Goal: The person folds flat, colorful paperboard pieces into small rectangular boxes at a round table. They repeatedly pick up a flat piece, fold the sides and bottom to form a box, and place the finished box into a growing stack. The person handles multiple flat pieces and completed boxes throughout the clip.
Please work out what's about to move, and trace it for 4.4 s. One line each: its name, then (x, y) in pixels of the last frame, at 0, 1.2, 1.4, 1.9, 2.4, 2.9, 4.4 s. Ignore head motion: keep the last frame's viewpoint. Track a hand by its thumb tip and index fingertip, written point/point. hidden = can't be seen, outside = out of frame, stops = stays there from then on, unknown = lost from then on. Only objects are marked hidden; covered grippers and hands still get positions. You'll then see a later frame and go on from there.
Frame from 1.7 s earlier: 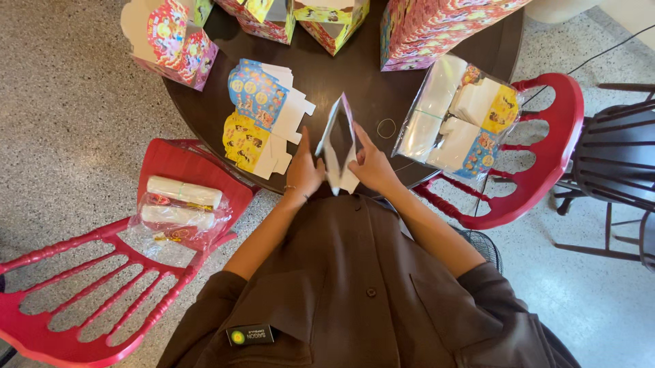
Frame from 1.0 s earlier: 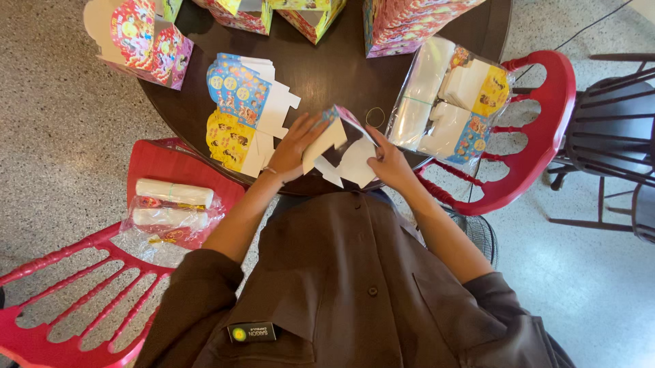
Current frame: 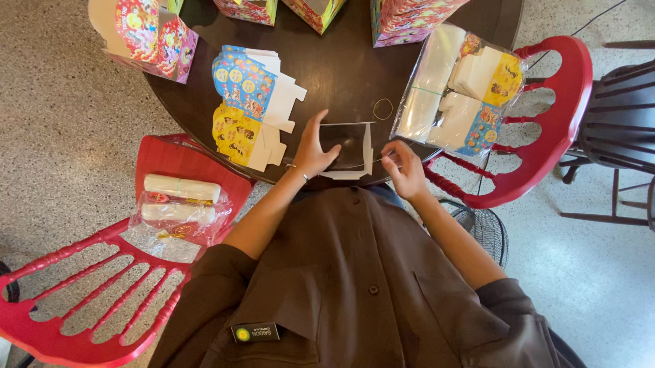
colorful paperboard box: (345, 149) (349, 155) (346, 152) (342, 150) (347, 152) (347, 124) (347, 124)
left hand: (338, 142)/(326, 109) (330, 137)/(330, 132) (328, 136)/(323, 121) (334, 153)/(308, 122) (325, 155)/(302, 127) (335, 138)/(317, 117) (336, 139)/(324, 134)
right hand: (376, 158)/(383, 146) (353, 135)/(355, 127) (357, 132)/(362, 121) (358, 150)/(371, 155) (378, 148)/(379, 143) (360, 143)/(360, 146) (351, 125)/(368, 105)

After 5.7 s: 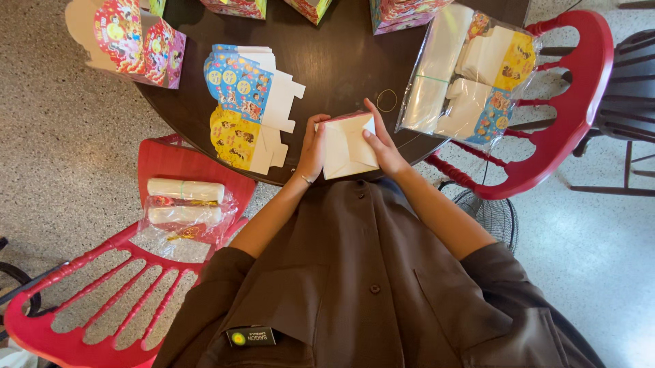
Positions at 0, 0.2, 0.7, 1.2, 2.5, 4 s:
colorful paperboard box: (347, 145) (345, 150) (346, 149) outside outside hidden
colorful paperboard box: (251, 111) (251, 111) (251, 111) (251, 111) (235, 107) (315, 110)
left hand: (321, 126)/(327, 120) (322, 130)/(326, 121) (320, 128)/(326, 116) (435, 19)/outside (292, 124)/(246, 93) (283, 146)/(275, 120)
right hand: (365, 129)/(368, 101) (353, 135)/(362, 100) (362, 143)/(373, 103) (644, 20)/(652, 4) (445, 74)/(451, 54) (314, 152)/(315, 121)

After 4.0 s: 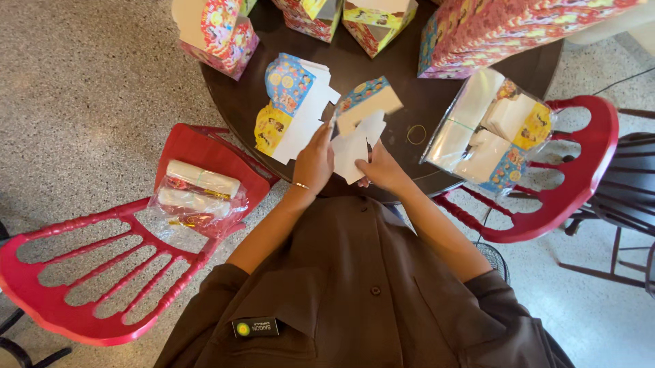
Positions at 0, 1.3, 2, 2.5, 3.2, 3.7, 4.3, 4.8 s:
colorful paperboard box: (360, 128) (373, 162) (373, 170) (368, 168) (362, 164) (365, 170) (370, 147) (369, 147)
left hand: (329, 152)/(328, 128) (358, 151)/(356, 126) (365, 160)/(359, 153) (358, 146)/(356, 130) (353, 173)/(331, 140) (352, 195)/(340, 154) (360, 153)/(342, 128) (366, 150)/(345, 133)
right hand: (357, 162)/(360, 137) (397, 169)/(412, 160) (389, 157)/(391, 154) (385, 150)/(390, 134) (378, 166)/(392, 175) (381, 202)/(379, 193) (377, 158)/(383, 167) (379, 156)/(389, 146)

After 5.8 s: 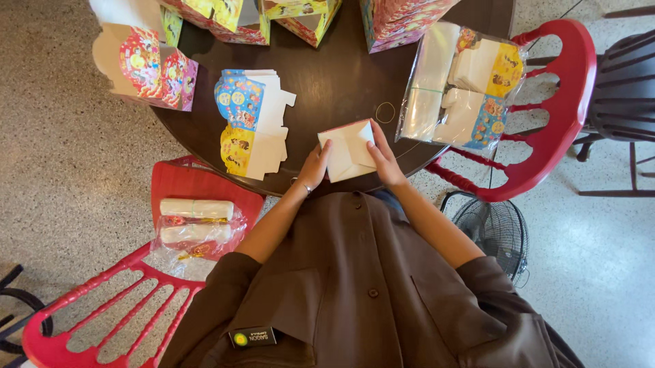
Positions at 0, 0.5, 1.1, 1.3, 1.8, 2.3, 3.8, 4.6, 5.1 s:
colorful paperboard box: (348, 150) (340, 138) (357, 83) (336, 75) (346, 69) stops
colorful paperboard box: (252, 126) (252, 126) (252, 126) (252, 126) (259, 106) (270, 107) (328, 155) (342, 160) (338, 145)
left hand: (329, 140)/(330, 138) (312, 134)/(312, 119) (306, 129)/(307, 123) (307, 132)/(308, 129) (283, 145)/(239, 119) (279, 150)/(258, 129) (313, 184)/(294, 149) (333, 150)/(314, 132) (361, 148)/(324, 115)
right hand: (368, 142)/(371, 120) (359, 132)/(368, 105) (359, 123)/(354, 114) (347, 102)/(342, 98) (351, 121)/(346, 111) (343, 165)/(338, 159) (357, 154)/(343, 125) (371, 166)/(361, 130) (370, 166)/(363, 136)

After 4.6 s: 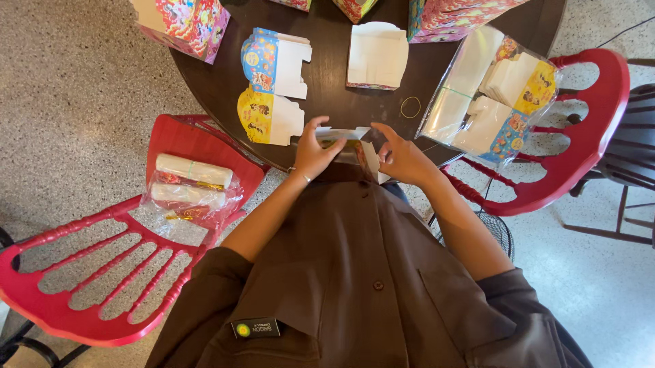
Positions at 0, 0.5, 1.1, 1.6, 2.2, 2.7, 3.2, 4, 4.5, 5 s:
colorful paperboard box: (351, 152) (349, 138) (351, 157) (350, 160) (350, 158) (346, 151) (348, 153) (348, 151) stops
left hand: (343, 141)/(326, 120) (372, 144)/(339, 104) (323, 168)/(323, 121) (343, 170)/(336, 152) (318, 147)/(316, 128) (336, 154)/(320, 128) (338, 156)/(321, 124) (336, 155)/(314, 130) (339, 151)/(321, 132) (338, 170)/(319, 134)
right hand: (379, 163)/(375, 125) (378, 163)/(377, 132) (374, 154)/(368, 132) (364, 166)/(363, 151) (383, 145)/(383, 140) (364, 153)/(373, 164) (361, 152)/(378, 162) (377, 148)/(383, 149) (365, 150)/(377, 160) (363, 176)/(364, 167)

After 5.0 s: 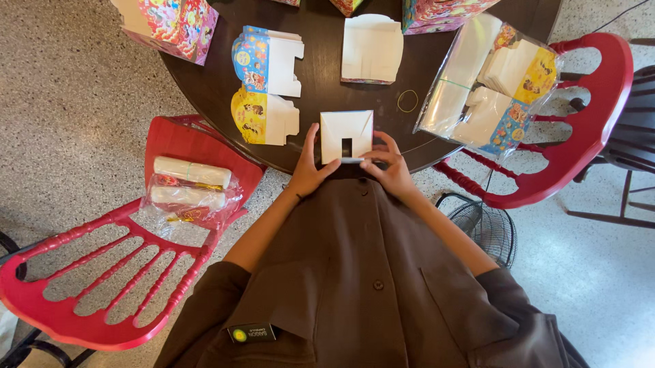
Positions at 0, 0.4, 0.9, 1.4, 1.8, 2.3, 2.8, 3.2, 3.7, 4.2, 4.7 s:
colorful paperboard box: (347, 137) (351, 132) (351, 130) (354, 141) (364, 140) (356, 153) (348, 148) (346, 151) (346, 149) (346, 152) (351, 136)
left hand: (337, 162)/(317, 125) (341, 138)/(324, 114) (344, 136)/(326, 116) (331, 146)/(308, 132) (368, 115)/(357, 93) (360, 144)/(368, 141) (332, 134)/(350, 134) (328, 140)/(345, 136) (325, 138)/(343, 135) (317, 128)/(337, 134) (327, 124)/(322, 113)
right hand: (363, 167)/(364, 158) (361, 143)/(363, 150) (359, 135)/(377, 133) (381, 131)/(393, 123) (375, 151)/(398, 129) (375, 143)/(376, 122) (363, 139)/(363, 115) (358, 136)/(356, 120) (365, 132)/(361, 109) (360, 140)/(358, 119) (363, 130)/(373, 103)

